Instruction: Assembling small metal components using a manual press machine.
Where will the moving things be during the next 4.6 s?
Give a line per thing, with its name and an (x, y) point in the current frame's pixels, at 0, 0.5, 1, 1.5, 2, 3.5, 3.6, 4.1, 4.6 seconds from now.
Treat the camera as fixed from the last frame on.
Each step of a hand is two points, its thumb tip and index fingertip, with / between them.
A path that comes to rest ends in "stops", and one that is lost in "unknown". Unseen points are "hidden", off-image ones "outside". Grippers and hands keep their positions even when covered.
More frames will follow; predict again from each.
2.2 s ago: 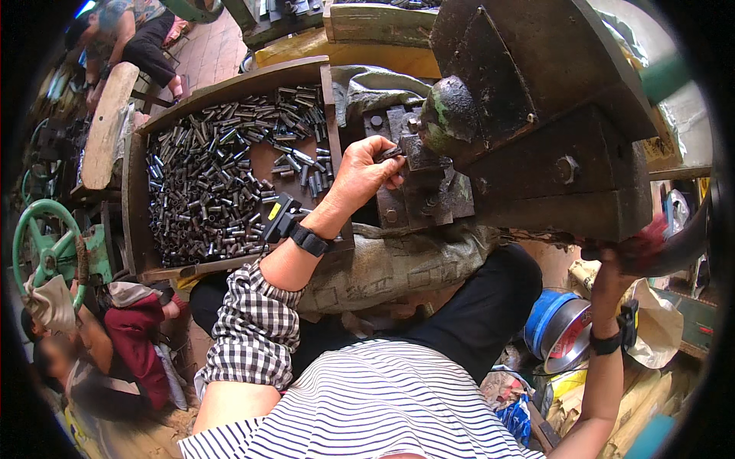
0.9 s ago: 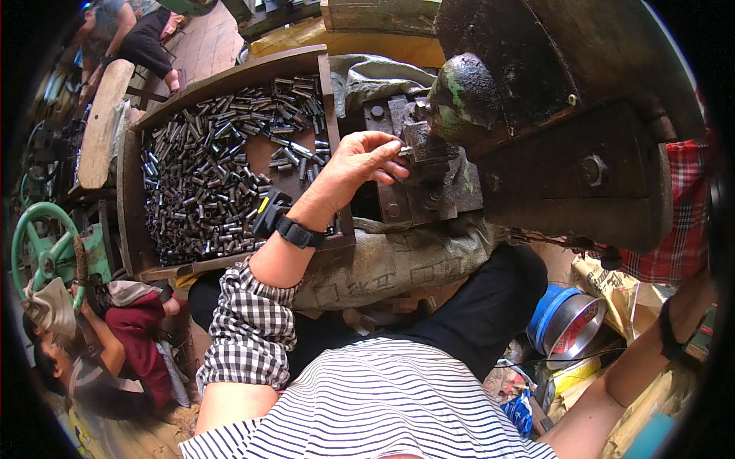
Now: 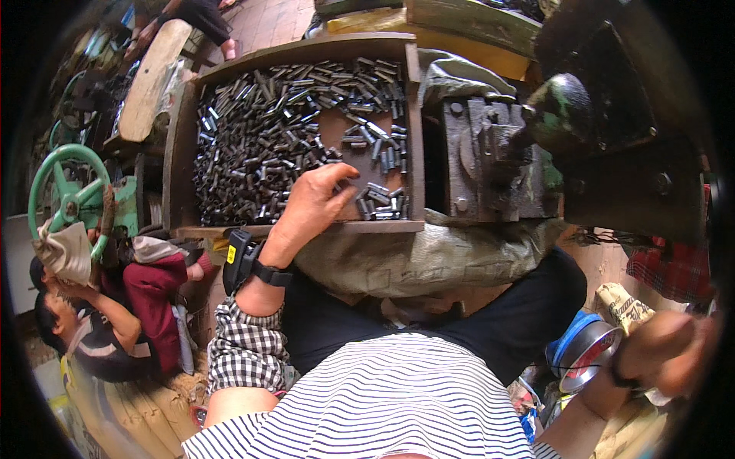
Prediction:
bunch of small metal sleeves: hidden hidden hidden (367, 197) (368, 185) (311, 170) (314, 170) (326, 168) (338, 166)
left hand: (353, 188)/(354, 172) (356, 198)/(354, 196) (358, 194)/(356, 186) (357, 191)/(361, 185) (361, 184)/(367, 178) (317, 180)/(321, 165) (324, 180)/(321, 167) (329, 173)/(327, 166) (343, 174)/(347, 170)
right hand: (688, 311)/(700, 314) (380, 202)/(376, 196) (379, 198)/(375, 186) (390, 190)/(388, 189) (394, 178)/(391, 190) (374, 164)/(369, 156) (375, 165)/(370, 158) (380, 182)/(387, 171) (379, 180)/(378, 177)

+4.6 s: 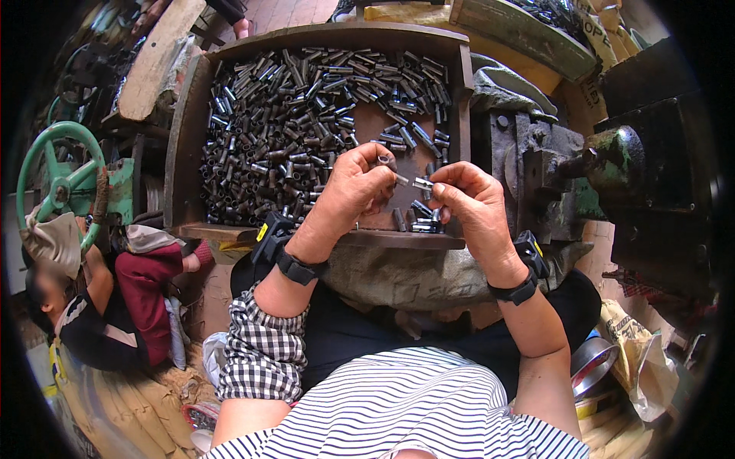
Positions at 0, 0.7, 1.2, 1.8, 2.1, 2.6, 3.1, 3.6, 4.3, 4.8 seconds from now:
bunch of small metal sleeves: (388, 164) (389, 168) (370, 167) (348, 167) (358, 173) (374, 182) (379, 176) (383, 181) (391, 192) (425, 216)
small steel pin: hidden hidden hidden hidden (422, 187) (421, 203) (409, 200) (418, 197) (431, 205) hidden
left hand: (394, 175)/(397, 169) (405, 170)/(409, 171) (412, 204)/(433, 175) (359, 167)/(363, 157) (366, 204)/(361, 193) (399, 195)/(388, 188) (391, 179)/(396, 180) (398, 182)/(402, 182) (417, 203)/(420, 197) (443, 231)/(446, 224)
right hand: (437, 188)/(434, 183) (440, 180)/(442, 175) (438, 189)/(439, 177) (430, 211)/(432, 202) (422, 202)/(434, 192) (431, 205)/(430, 201) (423, 201)/(418, 204) (434, 191)/(430, 194) (447, 198)/(451, 199) (461, 228)/(459, 227)

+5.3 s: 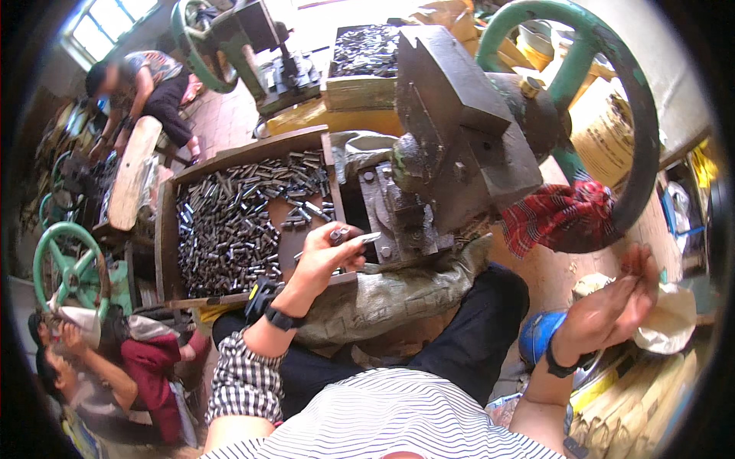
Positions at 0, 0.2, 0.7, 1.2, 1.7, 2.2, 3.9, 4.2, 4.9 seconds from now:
green press handwheel with red plaid cloth: (568, 124) (564, 118) (563, 117) (594, 126) (568, 132) (580, 137) hidden (587, 144) (474, 229)
bunch of small metal sleeves: (345, 236) (358, 207) (362, 197) (377, 201) (360, 210) (374, 205) (386, 205) (387, 203) hidden
left hand: (358, 241)/(357, 235) (368, 213)/(365, 210) (370, 199)/(368, 200) (385, 206)/(381, 205) (372, 215)/(369, 208) (378, 208)/(382, 201) (380, 204)/(386, 199) (381, 204)/(384, 201) (304, 251)/(301, 241)
right hand: (637, 290)/(653, 260) (580, 230)/(594, 215) (634, 182)/(642, 159) (649, 155)/(643, 142) (631, 177)/(625, 155) (644, 166)/(639, 142) unknown

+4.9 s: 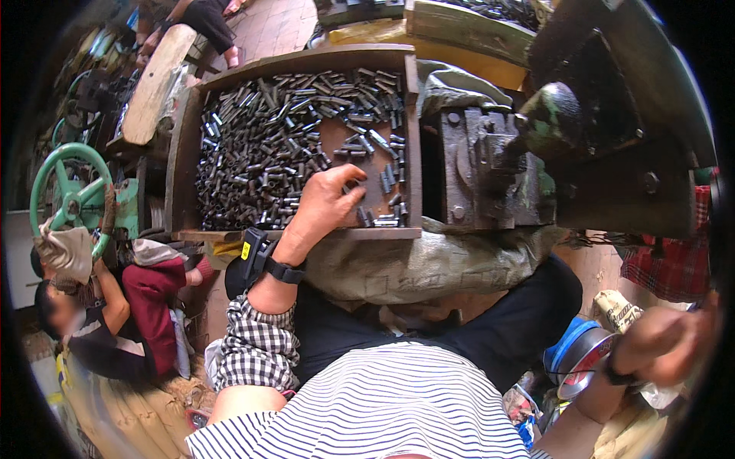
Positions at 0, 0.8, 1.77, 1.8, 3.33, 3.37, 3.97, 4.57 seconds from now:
bunch of small metal sleeves: hidden hidden hidden hidden (398, 191) (398, 191) (397, 207) (324, 173)
left hand: (362, 189)/(360, 177) (356, 209)/(359, 202) (380, 208)/(372, 197) (381, 205)/(374, 195) (393, 182)/(399, 187) (393, 182)/(399, 187) (414, 220)/(413, 207) (328, 182)/(334, 170)

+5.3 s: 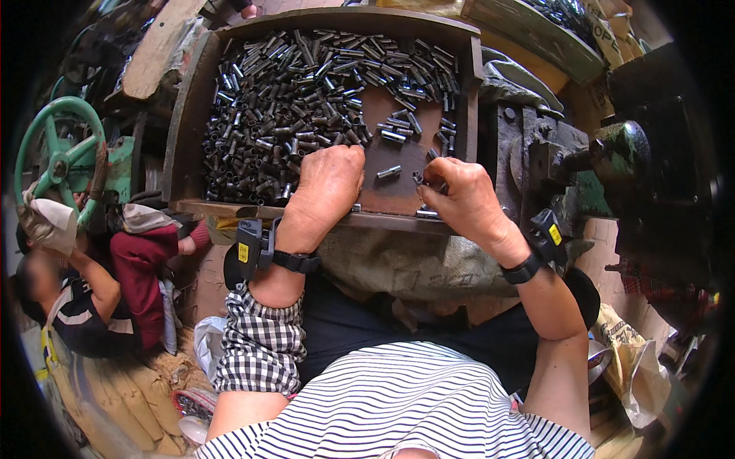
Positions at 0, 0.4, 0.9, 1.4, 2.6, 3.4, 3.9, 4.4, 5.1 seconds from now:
bunch of small metal sleeves: hidden hidden (410, 166) (398, 143) (411, 166) (391, 157) (379, 151) (402, 154) (435, 159)
small steel pin: (420, 180) (422, 179) (436, 190) (438, 206) (451, 178) hidden hidden hidden hidden
left hand: (357, 172)/(349, 166) (354, 174)/(346, 168) (429, 174)/(426, 174) (423, 147)/(421, 144) (431, 169)/(437, 167) (431, 204)/(459, 175) (391, 155)/(396, 147) (430, 204)/(426, 191) (450, 169)/(449, 165)
right hand: (427, 186)/(436, 178) (432, 187)/(434, 180) (444, 189)/(443, 180) (448, 202)/(445, 191) (472, 173)/(469, 175) (457, 189)/(461, 190) (440, 188)/(436, 182) (469, 195)/(479, 186) (479, 188)/(473, 187)

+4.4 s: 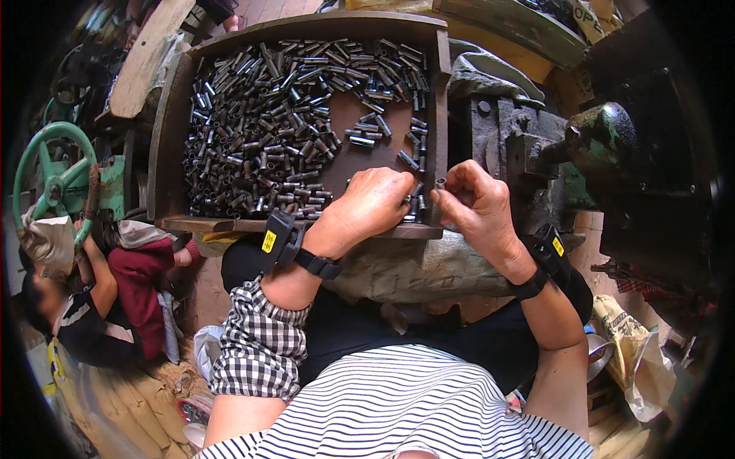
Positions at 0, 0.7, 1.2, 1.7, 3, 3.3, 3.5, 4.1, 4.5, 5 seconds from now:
green press handwheel with red plaid cloth: (655, 281) (655, 281) (655, 281) (655, 281) (701, 190) (709, 197) hidden hidden hidden hidden
bunch of small metal sleeves: (367, 159) (400, 161) (399, 163) (407, 171) (462, 131) (476, 128) (475, 138) (492, 143) (467, 144) (489, 151)
left hand: (403, 206)/(399, 192) (416, 170)/(416, 167) (415, 170)/(422, 166) (427, 177)/(430, 176) (480, 143)/(473, 137) (485, 137)/(479, 135) (486, 146)/(482, 147) (505, 155)/(500, 152) (482, 158)/(475, 152) (496, 156)/(497, 150)
right hand: (439, 196)/(450, 186) (448, 188)/(443, 188) (456, 175)/(445, 180) (458, 177)/(450, 183) (671, 285)/(682, 279) unknown

